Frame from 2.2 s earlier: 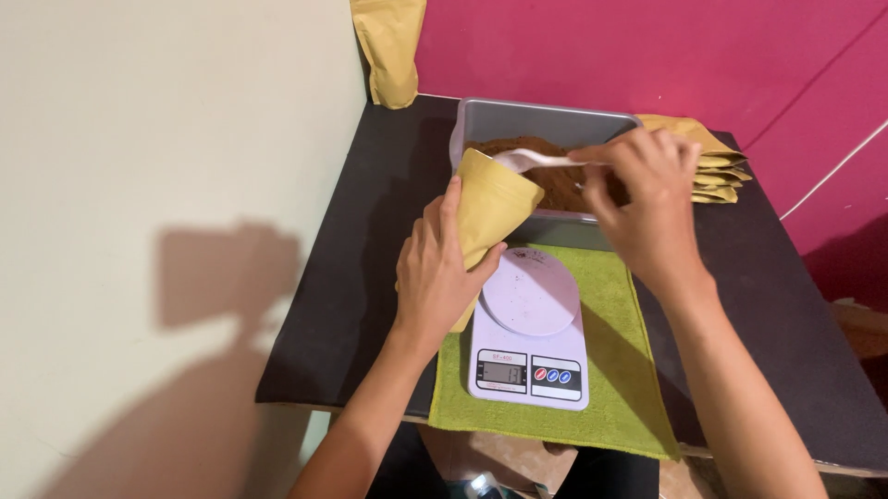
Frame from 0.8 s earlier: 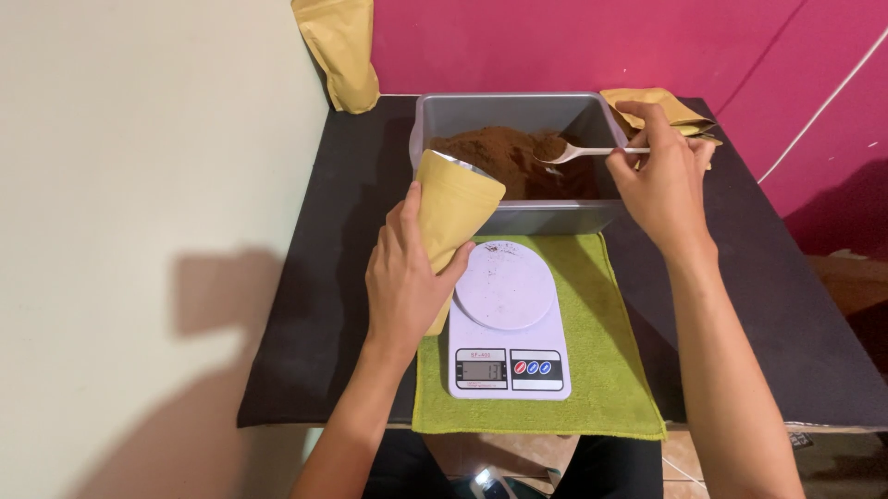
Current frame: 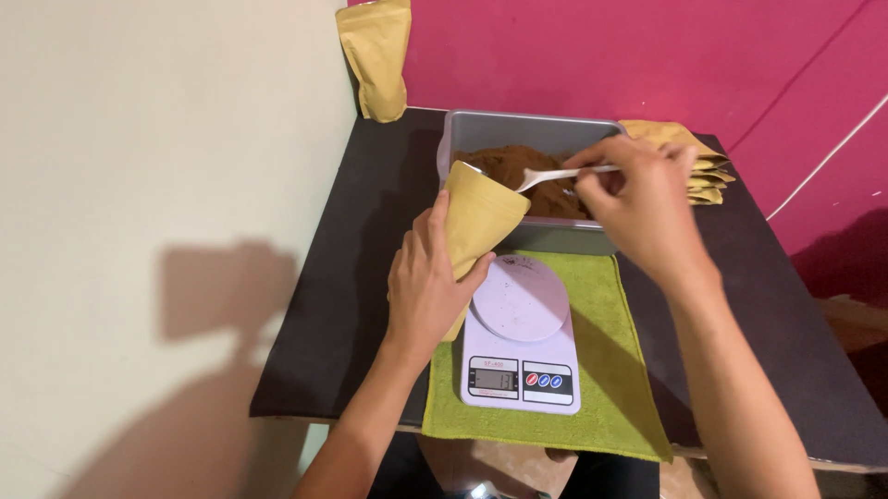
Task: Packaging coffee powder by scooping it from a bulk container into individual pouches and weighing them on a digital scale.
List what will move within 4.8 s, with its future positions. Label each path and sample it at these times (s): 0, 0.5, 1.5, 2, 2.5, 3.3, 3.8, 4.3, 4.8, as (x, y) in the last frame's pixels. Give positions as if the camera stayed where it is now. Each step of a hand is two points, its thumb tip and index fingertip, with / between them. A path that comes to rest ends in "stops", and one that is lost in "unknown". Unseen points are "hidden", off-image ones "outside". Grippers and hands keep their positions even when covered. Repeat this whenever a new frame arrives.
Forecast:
open yellow kraft pouch: (475, 231) (470, 231) (551, 239) stops
white plastic spoon: (552, 175) (561, 159) (590, 189) (589, 179) (603, 187) (503, 195) (512, 212) (559, 193) (607, 174)
left hand: (491, 257)/(441, 191) (487, 257)/(435, 191) (599, 269)/(505, 164) (457, 191)/(453, 181) (460, 198)/(454, 192) (444, 195)/(443, 174) (456, 200)/(449, 179) stops
right hand: (583, 183)/(569, 173) (602, 174)/(586, 161) (603, 197)/(597, 188) (613, 192)/(606, 184) (615, 194)/(605, 187) (567, 214)/(566, 189) (543, 229)/(538, 176) (578, 210)/(581, 177) (624, 177)/(625, 156)

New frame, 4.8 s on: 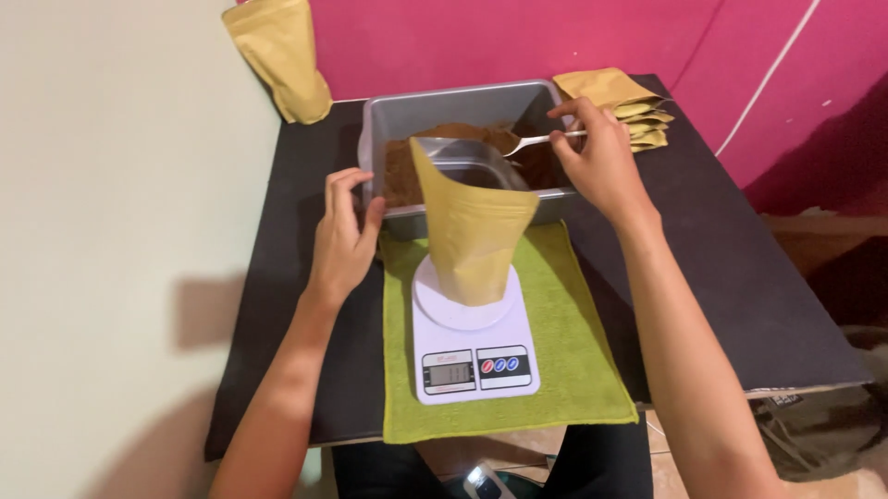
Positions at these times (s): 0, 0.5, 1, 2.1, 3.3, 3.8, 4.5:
open yellow kraft pouch: (470, 225) (470, 225) (470, 225) (442, 193) (410, 239) (413, 231) (391, 232)
white plastic spoon: (536, 140) (538, 137) (537, 139) (534, 144) (524, 133) (479, 172) (501, 143)
left hand: (379, 198)/(368, 177) (374, 197)/(366, 179) (379, 199)/(374, 182) (476, 254)/(381, 162) (421, 277)/(392, 199) (424, 265)/(387, 199) (413, 268)/(358, 191)
right hand: (552, 140)/(549, 118) (553, 139)/(548, 130) (552, 139)/(548, 126) (552, 142)/(548, 134) (547, 128)/(545, 129) (493, 168)/(490, 169) (524, 140)/(521, 147)

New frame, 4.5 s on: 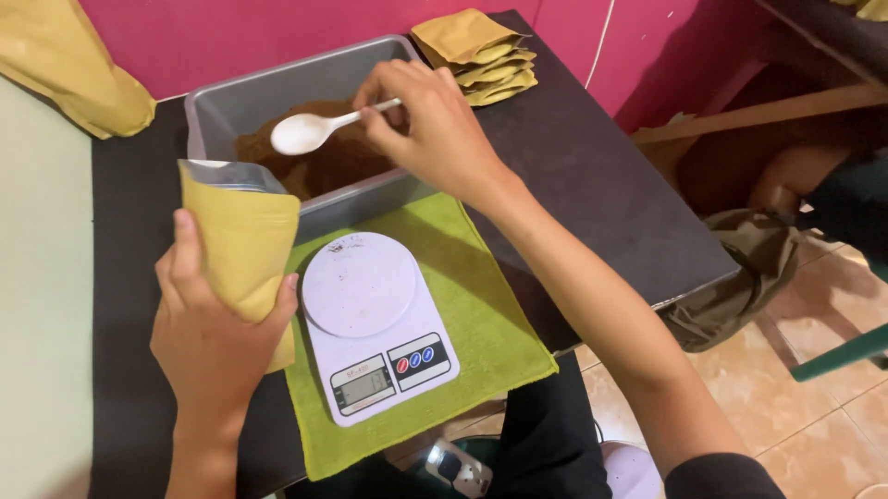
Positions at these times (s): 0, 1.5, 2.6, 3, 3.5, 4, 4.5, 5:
open yellow kraft pouch: (244, 252) (320, 235) stops
white plastic spoon: (340, 121) (380, 116) stops
left hand: (289, 283)/(178, 216) (181, 233)/(129, 179) (204, 225)/(203, 232) stops
right hand: (366, 111)/(365, 120) (410, 114)/(403, 116) (415, 114)/(412, 121) stops

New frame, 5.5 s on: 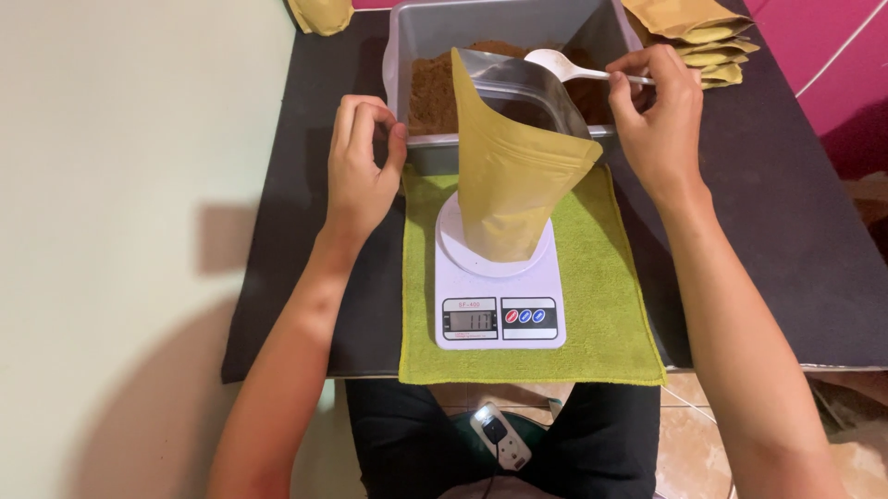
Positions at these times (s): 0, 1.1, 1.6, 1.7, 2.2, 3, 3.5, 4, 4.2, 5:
open yellow kraft pouch: (515, 158) (403, 143) (415, 159) (418, 149) (431, 156) (427, 161) (430, 161) (435, 160) (433, 159) (498, 155)
white plastic spoon: (587, 73) (587, 80) (518, 94) (522, 96) (541, 83) (543, 88) (549, 63) (479, 95) (516, 57) (575, 80)
left hand: (397, 123)/(392, 129) (443, 152)/(362, 58) (459, 170)/(368, 70) (459, 162)/(371, 57) (470, 172)/(389, 71) (462, 174)/(385, 76) (466, 176)/(385, 75) (469, 177)/(387, 76) (465, 175)/(381, 76) (562, 192)/(448, 68)
right hand: (618, 74)/(613, 79) (618, 84)/(610, 83) (536, 95)/(538, 88) (539, 103)/(541, 86) (562, 92)/(561, 80) (567, 97)/(565, 69) (578, 71)/(571, 59) (509, 99)/(498, 89) (556, 69)/(547, 52) (601, 81)/(594, 83)

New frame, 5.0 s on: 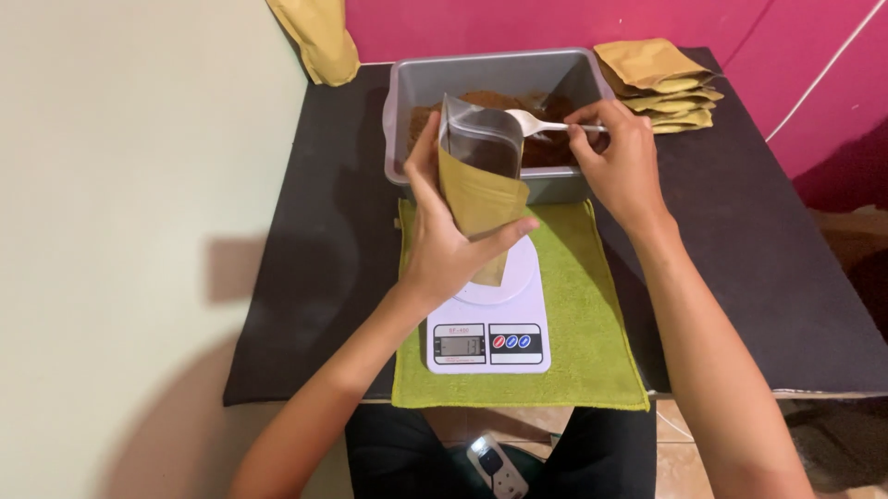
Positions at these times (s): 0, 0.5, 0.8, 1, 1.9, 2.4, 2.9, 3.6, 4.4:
left hand: (532, 224)/(432, 121) (377, 156)/(384, 150) (388, 168)/(387, 173) stops

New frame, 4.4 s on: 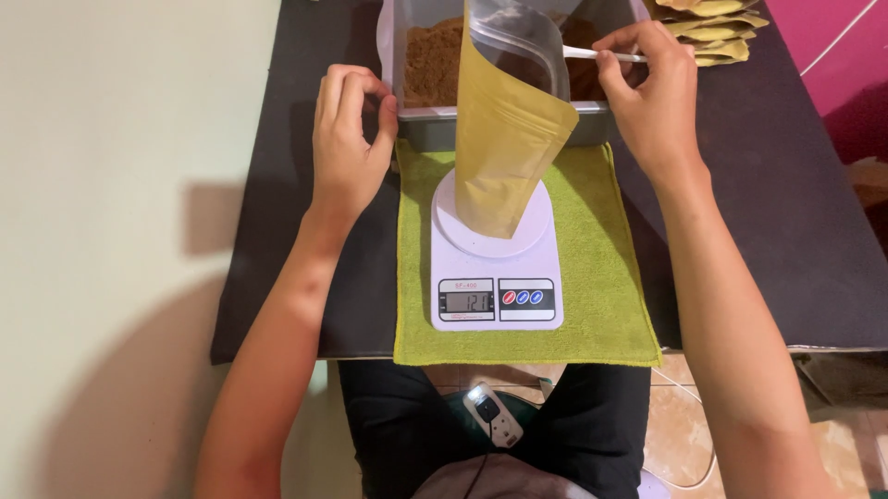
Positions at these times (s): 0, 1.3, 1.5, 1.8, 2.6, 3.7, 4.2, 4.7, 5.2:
open yellow kraft pouch: (508, 125) (508, 125) (508, 125) (497, 115) (416, 134) stops
white plastic spoon: (577, 53) (576, 52) (579, 50) (580, 51) (581, 42) (538, 54) (534, 59) (540, 39) (516, 30)
left hand: (386, 99)/(385, 103) (391, 99)/(384, 87) (540, 186)/(411, 30) (564, 149)/(451, 37) (462, 143)/(384, 63) (453, 147)/(380, 72) (455, 149)/(377, 67) (450, 144)/(372, 66) (452, 144)/(379, 70)
right hand: (604, 53)/(598, 60) (605, 52)/(600, 57) (602, 52)/(601, 55) (605, 52)/(600, 58) (604, 35)/(605, 37) (562, 51)/(554, 38) (555, 63)/(551, 55) (564, 46)/(555, 24) (548, 23)/(543, 22)

